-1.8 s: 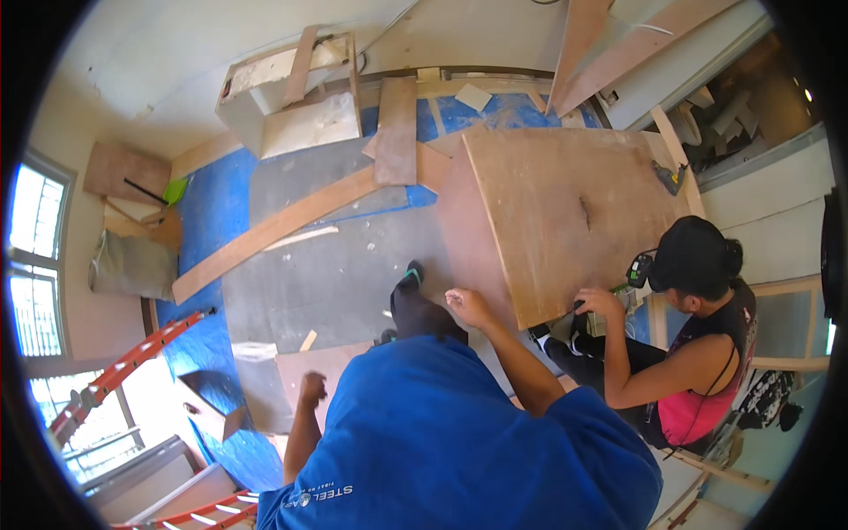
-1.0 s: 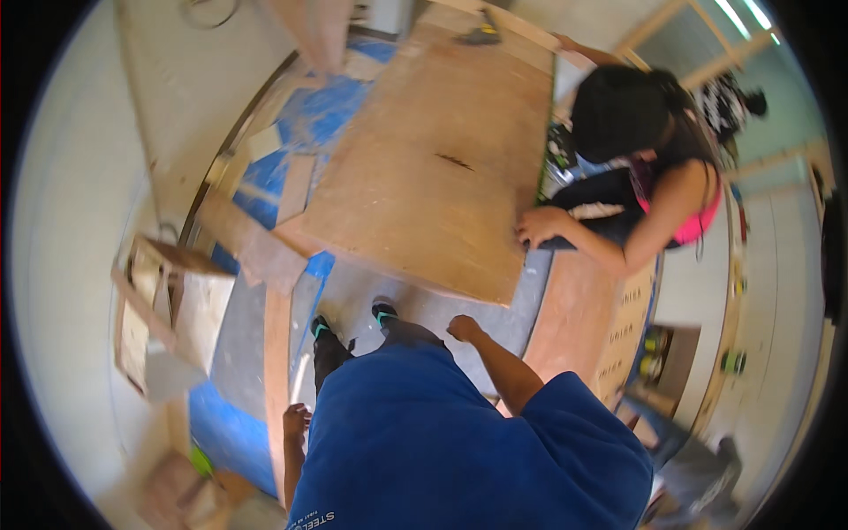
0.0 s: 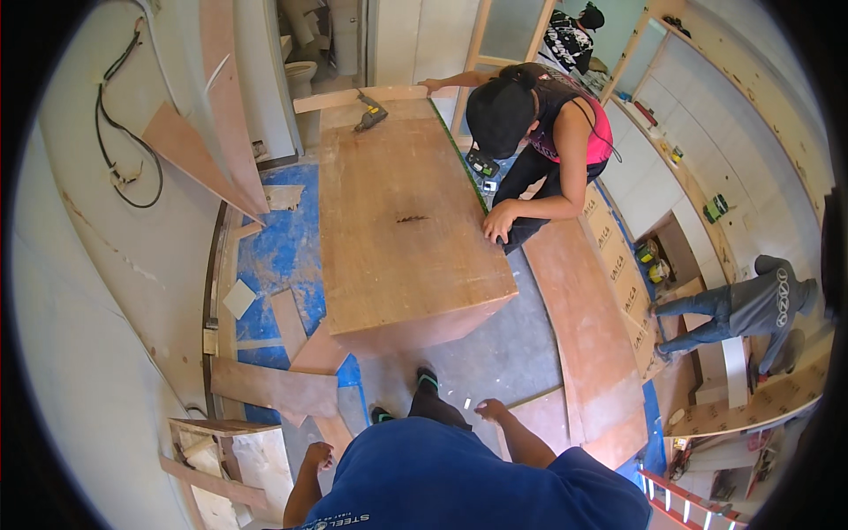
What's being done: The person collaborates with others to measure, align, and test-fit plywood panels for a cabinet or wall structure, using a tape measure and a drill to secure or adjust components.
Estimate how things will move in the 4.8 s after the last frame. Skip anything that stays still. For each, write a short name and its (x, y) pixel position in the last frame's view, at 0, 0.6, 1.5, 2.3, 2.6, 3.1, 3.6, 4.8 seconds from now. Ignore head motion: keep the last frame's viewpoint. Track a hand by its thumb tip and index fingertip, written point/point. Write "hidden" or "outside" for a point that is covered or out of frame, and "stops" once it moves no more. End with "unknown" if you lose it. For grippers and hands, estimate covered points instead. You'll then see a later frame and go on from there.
right hand: (474, 411)/(478, 408) (461, 407)/(465, 406) stops

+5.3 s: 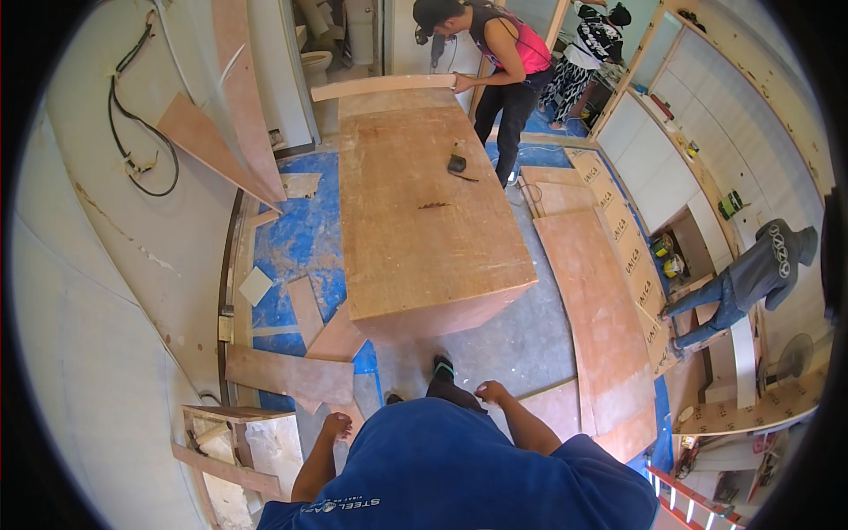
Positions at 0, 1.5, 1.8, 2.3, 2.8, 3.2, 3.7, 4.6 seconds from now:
right hand: (475, 394)/(478, 394) (476, 394)/(479, 392) (473, 387)/(476, 385) (534, 220)/(519, 214) (514, 116)/(500, 98) (486, 185)/(474, 186) (448, 385)/(448, 378) (461, 385)/(467, 383)

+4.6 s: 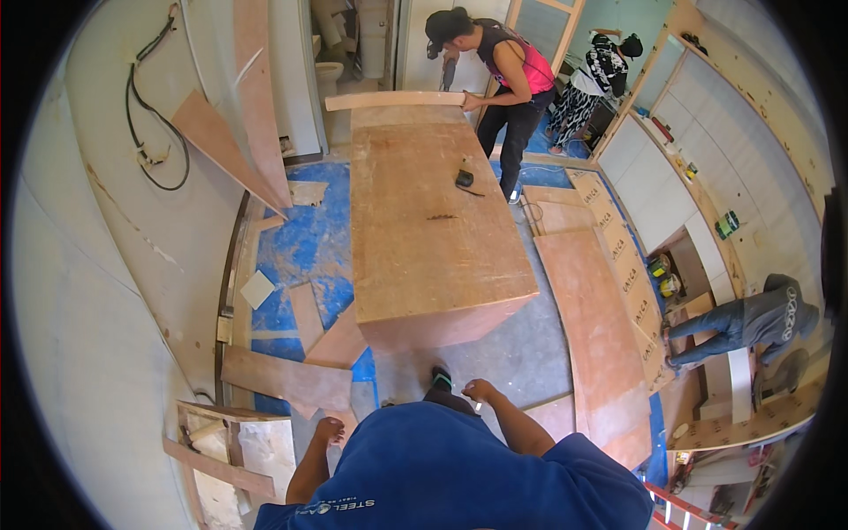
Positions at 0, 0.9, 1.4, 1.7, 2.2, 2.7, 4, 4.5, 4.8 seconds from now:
left hand: (343, 426)/(343, 424) (345, 420)/(347, 420) (340, 419)/(342, 418) (343, 429)/(345, 428) (347, 423)/(348, 422) (341, 425)/(343, 425) (293, 377)/(294, 376) (248, 386)/(249, 390) (235, 314)/(237, 315)
right hand: (462, 393)/(467, 392) (465, 381)/(468, 379) (533, 141)/(512, 138) (471, 229)/(484, 206) (473, 288)/(473, 278) (483, 430)/(489, 428) (383, 324)/(379, 319) (354, 261)/(355, 257) (326, 256)/(331, 254)

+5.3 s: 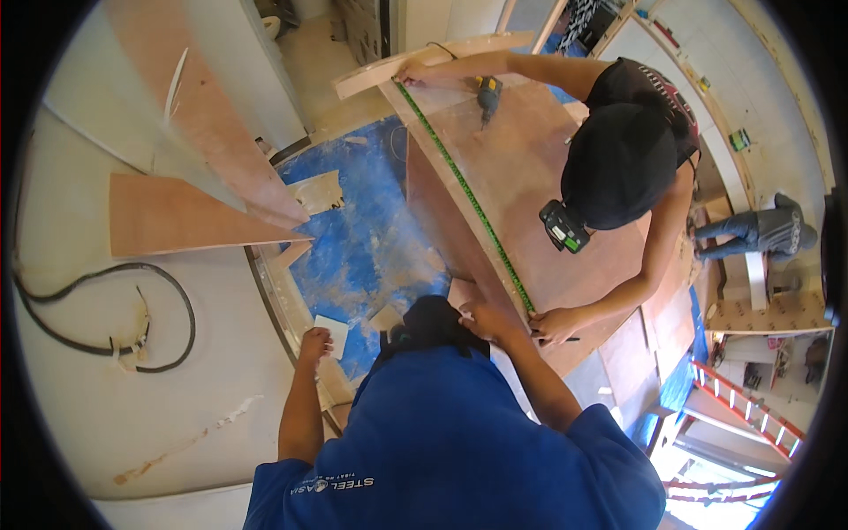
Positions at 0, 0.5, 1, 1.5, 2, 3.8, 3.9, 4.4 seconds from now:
left hand: (326, 335)/(329, 333) (316, 245)/(319, 247) (303, 150)/(305, 152) (342, 67)/(338, 72) (372, 71)/(370, 83) (392, 61)/(384, 72) (385, 61)/(377, 74) (399, 56)/(393, 70)
right hand: (465, 322)/(464, 312) (444, 305)/(445, 306) (440, 304)/(437, 303) (388, 271)/(385, 275) (365, 243)/(364, 251) (366, 266)/(365, 268) (367, 269)/(365, 271) (381, 251)/(382, 254)

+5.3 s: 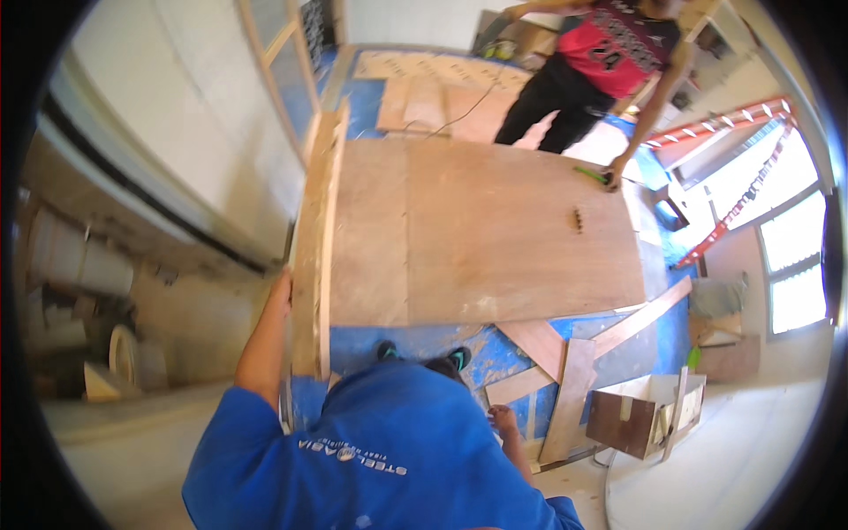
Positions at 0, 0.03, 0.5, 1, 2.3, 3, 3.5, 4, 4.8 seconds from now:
left hand: (290, 263)/(305, 274) (290, 265)/(306, 273) (287, 261)/(296, 277) (295, 253)/(304, 267) (561, 306)/(564, 279) (569, 310)/(568, 279) (557, 316)/(550, 295) (650, 288)/(644, 290) (691, 182)/(687, 181)
right hand: (489, 410)/(487, 411) (488, 409)/(487, 409) (483, 401)/(482, 403) (481, 407)/(481, 408) (513, 466)/(508, 465) (666, 361)/(662, 362) (664, 368)/(662, 371) (695, 280)/(692, 282) (703, 265)/(700, 267)

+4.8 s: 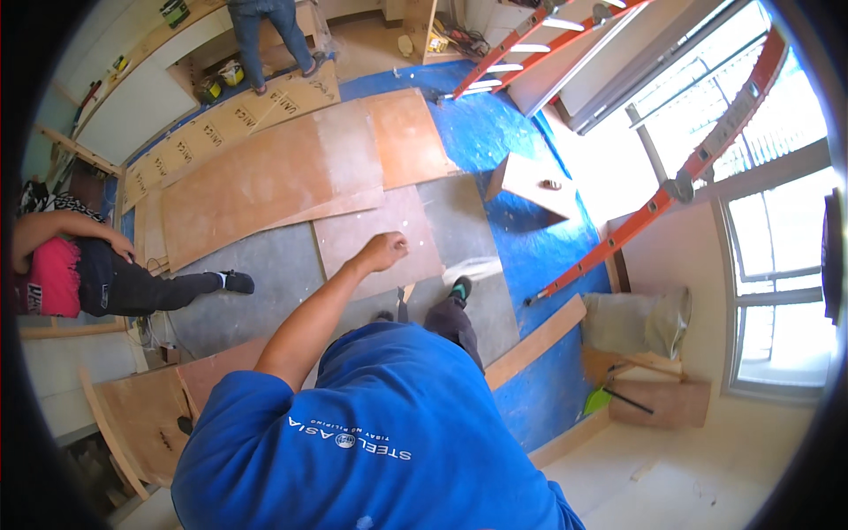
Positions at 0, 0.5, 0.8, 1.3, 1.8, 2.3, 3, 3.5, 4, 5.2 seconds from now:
left hand: (405, 254)/(401, 249) (367, 284)/(364, 293) (394, 270)/(395, 283) (358, 171)/(360, 179) (413, 217)/(420, 221) (442, 149)/(448, 152) (440, 135)/(445, 142) (434, 127)/(441, 132) (428, 128)/(435, 133) (435, 137)/(440, 143)
right hand: (479, 405)/(478, 404) (563, 239)/(560, 241) (542, 165)/(540, 168) (475, 119)/(474, 122) (453, 97)/(453, 100) (415, 66)/(416, 69) (405, 63)/(408, 66) (416, 66)/(417, 69) (413, 63)/(414, 67) (416, 76)/(416, 78)

